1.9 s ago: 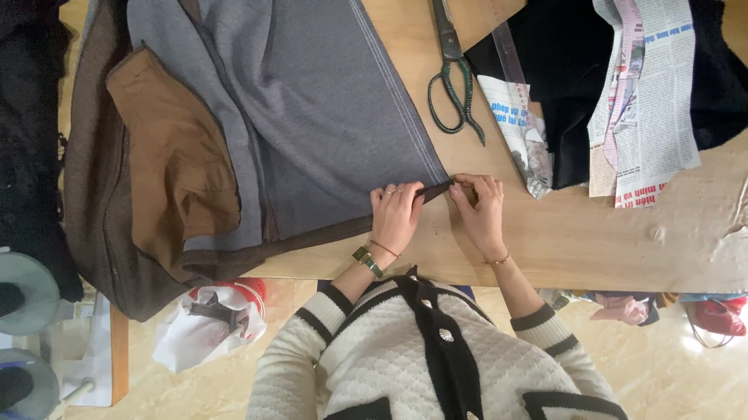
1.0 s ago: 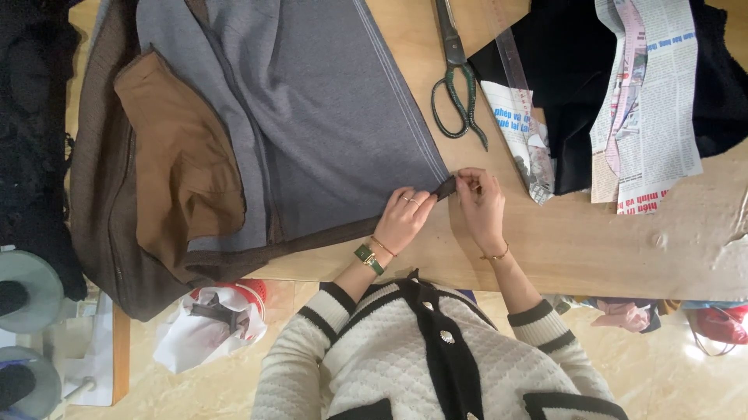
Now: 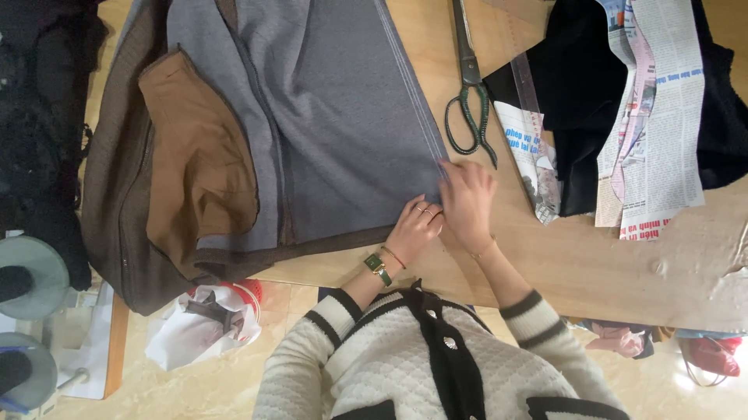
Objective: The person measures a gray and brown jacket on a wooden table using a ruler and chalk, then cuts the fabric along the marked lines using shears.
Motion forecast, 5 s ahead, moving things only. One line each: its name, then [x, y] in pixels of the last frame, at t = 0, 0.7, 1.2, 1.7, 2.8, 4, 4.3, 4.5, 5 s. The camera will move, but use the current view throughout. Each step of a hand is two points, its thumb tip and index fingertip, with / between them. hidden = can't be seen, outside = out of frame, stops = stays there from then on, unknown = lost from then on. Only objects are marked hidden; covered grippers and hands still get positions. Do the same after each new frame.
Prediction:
gray and brown jacket: [257, 134] [266, 128] [279, 112] [282, 105] [268, 119] stops
green-handled tailor's shears: [470, 72] [471, 71] [539, 183] [529, 303] [488, 256] [472, 222] [470, 221] [470, 220] [457, 190]
left hand: [443, 217]/[438, 220] [444, 216]/[440, 213] [447, 214]/[451, 204] stops
right hand: [442, 180]/[442, 163] [470, 133]/[481, 104] [517, 238]/[542, 203] [535, 321]/[506, 333] [479, 264]/[475, 271] [466, 236]/[469, 247] [463, 233]/[467, 245] [470, 236]/[471, 253] [452, 209]/[455, 216]

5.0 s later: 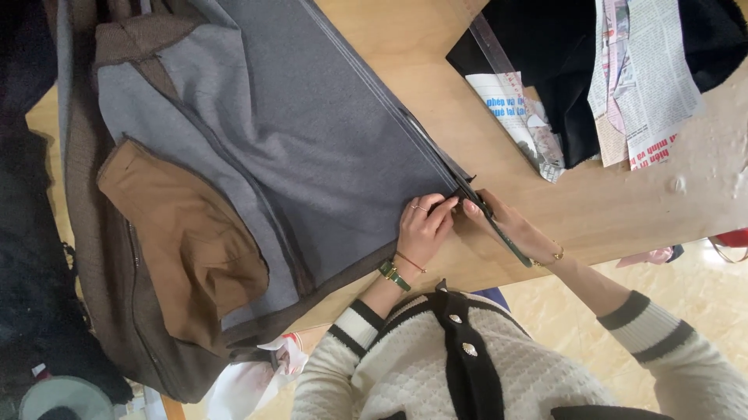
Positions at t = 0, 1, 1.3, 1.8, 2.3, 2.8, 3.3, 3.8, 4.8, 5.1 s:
gray and brown jacket: [245, 175] [239, 165] [237, 163] [234, 161] [235, 162] [235, 161] [235, 162] [234, 164] [236, 165] [245, 173]
green-handled tailor's shears: [462, 184] [442, 157] [442, 158] [423, 137] [414, 126] [413, 122] [400, 110] [402, 108] [421, 107] [513, 138]
left hand: [445, 208]/[456, 200] [443, 210]/[452, 204] [440, 209]/[450, 205] [441, 211]/[450, 206] [441, 213]/[450, 208] [441, 213]/[449, 208] [441, 214]/[450, 209] [441, 214]/[450, 210] [447, 213]/[455, 205] [459, 214]/[462, 205]
right hand: [463, 205]/[466, 207] [440, 168]/[450, 185] [439, 170]/[453, 188] [421, 147]/[437, 168] [410, 138]/[425, 160] [407, 131]/[423, 151] [391, 117]/[411, 139] [394, 117]/[409, 139] [399, 113]/[423, 122] [495, 157]/[522, 150]

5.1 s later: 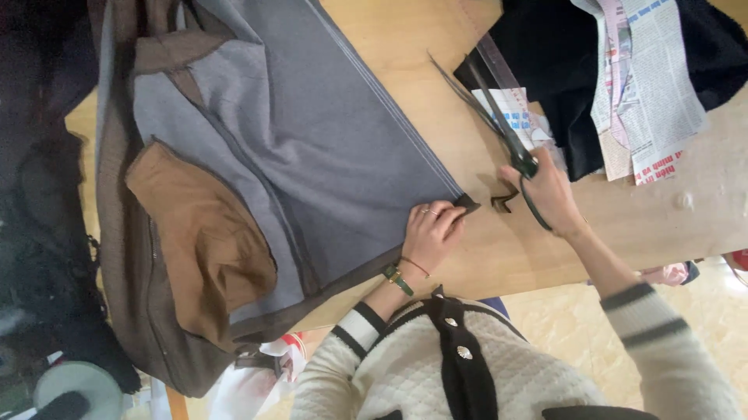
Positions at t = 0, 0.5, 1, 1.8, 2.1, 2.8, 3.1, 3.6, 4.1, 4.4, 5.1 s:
gray and brown jacket: [259, 169] [281, 249] [281, 249] [281, 249] [281, 249] [275, 205] [280, 201] [278, 194] [275, 194] [275, 194] [272, 201]
green-handled tailor's shears: [515, 147] [575, 219] [524, 194] [529, 191] [551, 224] [554, 301] [563, 309] [552, 303] [539, 281] [530, 278] [543, 249]
long thin fabric strip: [482, 114] [501, 129] [390, 301] outside hidden hidden hidden hidden hidden hidden hidden
left hand: [462, 219]/[465, 210] [509, 191]/[506, 189] [387, 314]/[381, 311] outside [403, 312]/[399, 297] [454, 218]/[456, 217] [449, 210]/[454, 215] [445, 220]/[458, 218] [451, 224]/[453, 223] stops
right hand: [498, 165]/[524, 159] [557, 243]/[585, 225] [517, 228]/[541, 193] [524, 217]/[538, 190] [554, 251]/[552, 229] [589, 320]/[534, 302] [597, 332]/[536, 310] [582, 320]/[525, 305] [551, 296]/[525, 291] [533, 300]/[526, 281] [535, 275]/[549, 250]

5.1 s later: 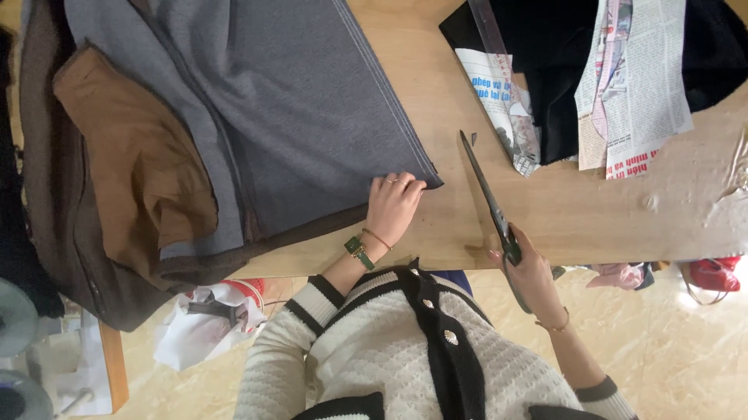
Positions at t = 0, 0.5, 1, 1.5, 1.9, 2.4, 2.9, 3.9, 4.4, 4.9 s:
gray and brown jacket: [216, 128] [199, 152] [204, 140] [173, 143] [152, 161] [207, 141] [212, 141] [198, 121] [191, 113] [193, 115]
green-handled tailor's shears: [501, 226] [485, 142] [480, 141] [478, 142] [476, 142] [476, 142] [483, 140] [378, 186] [362, 174] [381, 182]
left hand: [420, 191]/[421, 188] [397, 196]/[405, 185] [413, 191]/[420, 177] [253, 171]/[263, 158] [345, 221]/[355, 218] [184, 142]/[162, 146] [371, 82]/[374, 76] [344, 71]/[339, 82] [339, 93]/[333, 99] [348, 97]/[344, 100]
right hand: [488, 250]/[508, 229] [480, 183]/[504, 144] [472, 182]/[499, 147] [469, 181]/[491, 142] [367, 157]/[355, 127] [446, 186]/[460, 168] [484, 200]/[507, 163] [400, 203]/[367, 199] [402, 170]/[352, 210] [386, 191]/[373, 182]

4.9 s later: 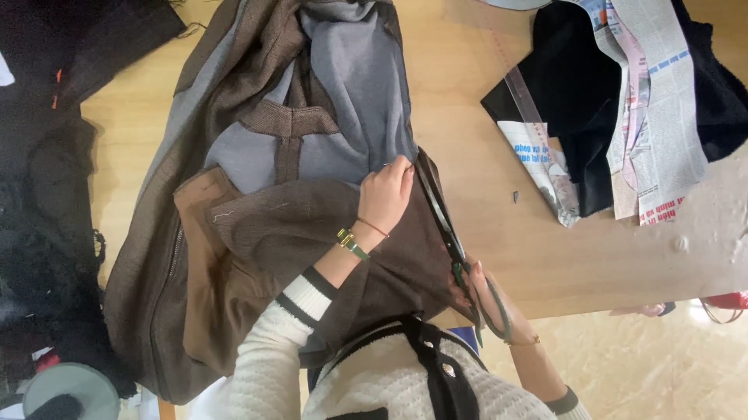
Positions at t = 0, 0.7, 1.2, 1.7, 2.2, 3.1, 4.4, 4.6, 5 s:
green-handled tailor's shears: [455, 250] [440, 231] [443, 237] [447, 231] [446, 227] [454, 234] [447, 240] [445, 237] [437, 218]
left hand: [412, 171]/[407, 173] [399, 168]/[396, 172] [400, 113]/[417, 111] [376, 68]/[385, 44] [407, 123]/[399, 119] [398, 166]/[400, 144] [398, 168]/[406, 143] [398, 169]/[408, 145] [408, 170]/[415, 147]
right hand: [466, 261]/[442, 247] [474, 239]/[425, 247] [454, 247]/[434, 260] [439, 242]/[432, 235] [447, 243]/[442, 230] [443, 235]/[432, 222] [448, 245]/[433, 234] [462, 248]/[428, 241] [477, 223]/[424, 253]

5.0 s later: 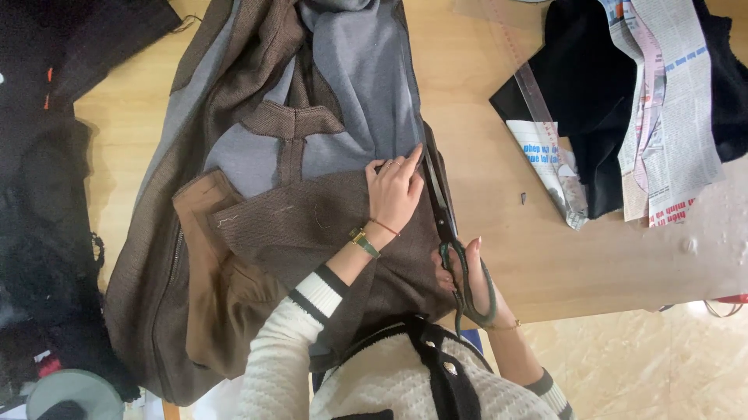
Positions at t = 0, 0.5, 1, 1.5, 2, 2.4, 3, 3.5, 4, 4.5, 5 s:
left hand: [413, 172]/[421, 148] [422, 110]/[409, 127] [408, 118]/[408, 124] [402, 114]/[404, 120] [410, 160]/[408, 142] [401, 161]/[409, 133] [408, 166]/[413, 137] [414, 123]/[408, 128] [405, 123]/[406, 124] [404, 120]/[405, 123] [416, 136]/[405, 130]
right hand: [486, 231]/[431, 259] [435, 249]/[449, 224] [451, 243]/[442, 218] [470, 243]/[431, 236] [449, 247]/[443, 219] [466, 239]/[426, 243] [467, 242]/[425, 249] [428, 258]/[460, 217] [447, 251]/[445, 221] [460, 252]/[437, 229] [466, 246]/[439, 247]

